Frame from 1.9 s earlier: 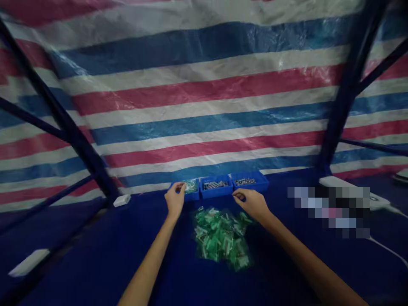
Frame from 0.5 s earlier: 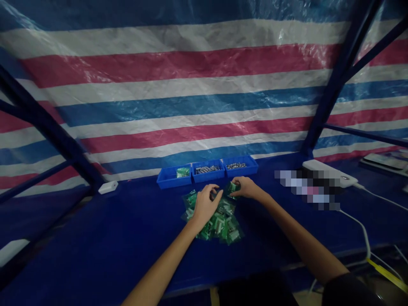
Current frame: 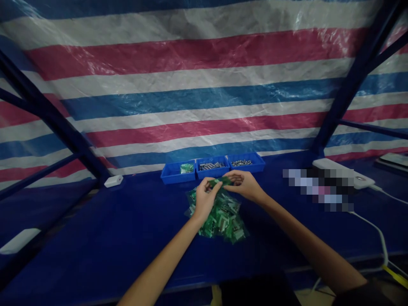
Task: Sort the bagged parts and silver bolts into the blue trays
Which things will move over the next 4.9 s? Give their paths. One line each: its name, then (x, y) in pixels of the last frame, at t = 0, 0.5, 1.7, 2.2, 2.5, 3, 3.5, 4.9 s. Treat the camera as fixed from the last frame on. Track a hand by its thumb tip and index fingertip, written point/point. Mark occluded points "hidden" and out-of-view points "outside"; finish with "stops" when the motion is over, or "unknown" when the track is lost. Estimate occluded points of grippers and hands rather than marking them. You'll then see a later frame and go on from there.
small green bag of parts: (220, 182) (185, 169) stops
small green bag of parts: hidden hidden (226, 182) (217, 179) (219, 180) (164, 162) (171, 167) hidden
small green bag of parts: hidden hidden hidden hidden hidden (221, 196) (221, 196) (218, 187)
left hand: (221, 183)/(218, 184) (184, 167)/(180, 164) (224, 186)/(219, 177) (217, 181)/(215, 188) (219, 184)/(215, 187) (165, 162)/(159, 158) (173, 166)/(167, 162) (218, 189)/(216, 189)
right hand: (224, 187)/(223, 179) (228, 180)/(225, 178) (227, 189)/(230, 182) (222, 181)/(220, 174) (224, 182)/(222, 181) (224, 185)/(222, 184) (222, 202)/(224, 181) (224, 186)/(226, 188)

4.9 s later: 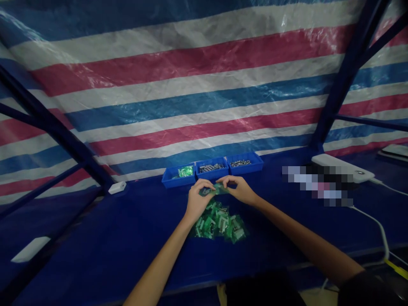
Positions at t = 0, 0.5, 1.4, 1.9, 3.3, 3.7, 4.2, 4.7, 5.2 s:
small green bag of parts: (217, 189) (169, 174) (174, 173) (175, 175) (175, 175) (175, 175) hidden hidden hidden
small green bag of parts: hidden hidden hidden (222, 207) (217, 186) (219, 185) (168, 171) (177, 173) (173, 176)
small green bag of parts: hidden hidden hidden hidden (235, 224) (235, 224) (235, 224) (235, 224) (229, 213)
left hand: (217, 191)/(215, 191) (170, 174)/(167, 170) (171, 172)/(173, 169) (224, 187)/(225, 187) (218, 189)/(216, 191) (216, 188)/(215, 188) (165, 170)/(164, 166) (179, 172)/(179, 167) (216, 194)/(218, 192)
right hand: (222, 187)/(225, 189) (221, 185)/(220, 178) (221, 213)/(217, 199) (222, 211)/(224, 204) (224, 184)/(230, 187) (226, 181)/(222, 175) (226, 182)/(221, 178) (222, 207)/(221, 199) (224, 208)/(222, 204)

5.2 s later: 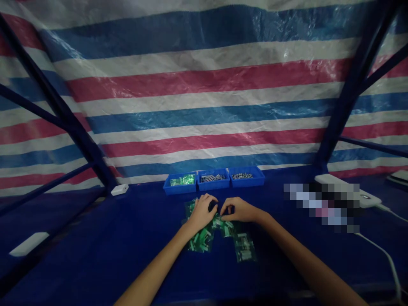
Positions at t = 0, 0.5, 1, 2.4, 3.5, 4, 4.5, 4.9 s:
small green bag of parts: (227, 226) (230, 216) (231, 200) (215, 195) (172, 180) (175, 181) stops
small green bag of parts: (244, 247) (244, 247) (244, 247) (244, 247) (244, 247) (244, 247) (242, 221) (224, 195)
left hand: (216, 205)/(218, 203) (217, 206)/(219, 205) (222, 207)/(222, 206) (213, 195)/(209, 196) (167, 177)/(169, 175) (171, 180)/(172, 177) (215, 209)/(211, 204) (218, 203)/(216, 197)
right hand: (222, 221)/(221, 215) (226, 210)/(225, 203) (227, 210)/(226, 199) (219, 201)/(220, 192) (225, 194)/(222, 189) (241, 244)/(230, 222) (242, 228)/(234, 212) (227, 194)/(227, 184)

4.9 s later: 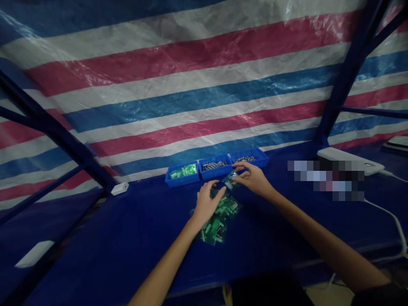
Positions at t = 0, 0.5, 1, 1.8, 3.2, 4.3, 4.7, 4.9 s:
small green bag of parts: (231, 180) (222, 189) (177, 172) (177, 174) (177, 174) hidden hidden hidden
small green bag of parts: hidden hidden (223, 200) (221, 198) (214, 186) (187, 170) (178, 175) (178, 175)
left hand: (225, 189)/(221, 183) (222, 191)/(222, 190) (173, 169)/(174, 166) (201, 185)/(201, 182) (217, 189)/(216, 187) (189, 171)/(189, 171) (207, 193)/(208, 189) (214, 200)/(216, 198)
right hand: (232, 179)/(231, 169) (225, 187)/(225, 185) (224, 182)/(222, 177) (218, 203)/(221, 190) (221, 189)/(218, 185) (225, 190)/(222, 187) (225, 206)/(225, 197) (225, 203)/(224, 199)

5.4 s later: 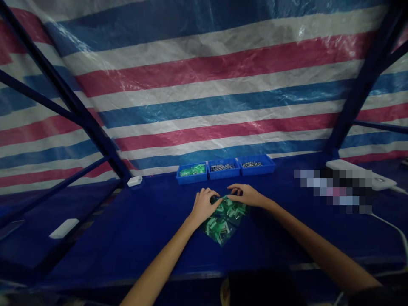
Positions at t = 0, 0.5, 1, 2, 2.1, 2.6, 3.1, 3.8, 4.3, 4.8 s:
small green bag of parts: (230, 204) (233, 192) (222, 190) (221, 191) (221, 190) (225, 193) (225, 191) (186, 168) (186, 170) (189, 171)
left hand: (222, 199)/(221, 199) (223, 197)/(220, 197) (217, 188)/(215, 191) (220, 192)/(217, 189) (219, 193)/(219, 194) (223, 201)/(227, 198) (222, 197)/(222, 195) (184, 163)/(185, 162) (184, 167)/(186, 167) (195, 167)/(195, 165)
right hand: (230, 198)/(228, 190) (231, 196)/(231, 185) (227, 198)/(225, 187) (228, 191)/(226, 189) (230, 190)/(227, 192) (230, 191)/(227, 193) (232, 188)/(228, 184) (231, 184)/(227, 181) (233, 184)/(229, 185) (237, 205)/(236, 197)

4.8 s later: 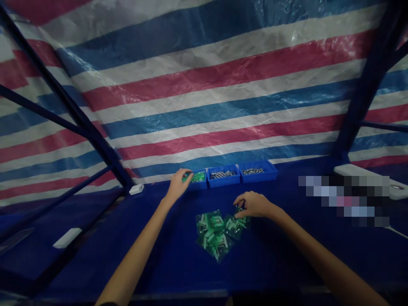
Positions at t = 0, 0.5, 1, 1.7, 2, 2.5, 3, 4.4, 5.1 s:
small green bag of parts: (241, 213) (239, 196) (222, 197) (189, 178) (185, 178) (187, 178) stops
small green bag of parts: (235, 227) (235, 227) (235, 227) (235, 227) (235, 227) (235, 227) (236, 213) (210, 196) (225, 190)
left hand: (193, 176)/(193, 173) (228, 211)/(224, 194) (226, 198)/(225, 197) (190, 175)/(190, 174) (183, 174)/(183, 172) (186, 174)/(186, 175) (197, 177)/(198, 175) (221, 208)/(224, 210) (221, 197)/(218, 185)
right hand: (236, 216)/(235, 207) (236, 191)/(235, 185) (228, 201)/(226, 193) (228, 197)/(226, 193) (228, 198)/(225, 197) (228, 203)/(226, 202) (241, 227)/(235, 208) (231, 199)/(228, 202) (229, 194)/(227, 190)

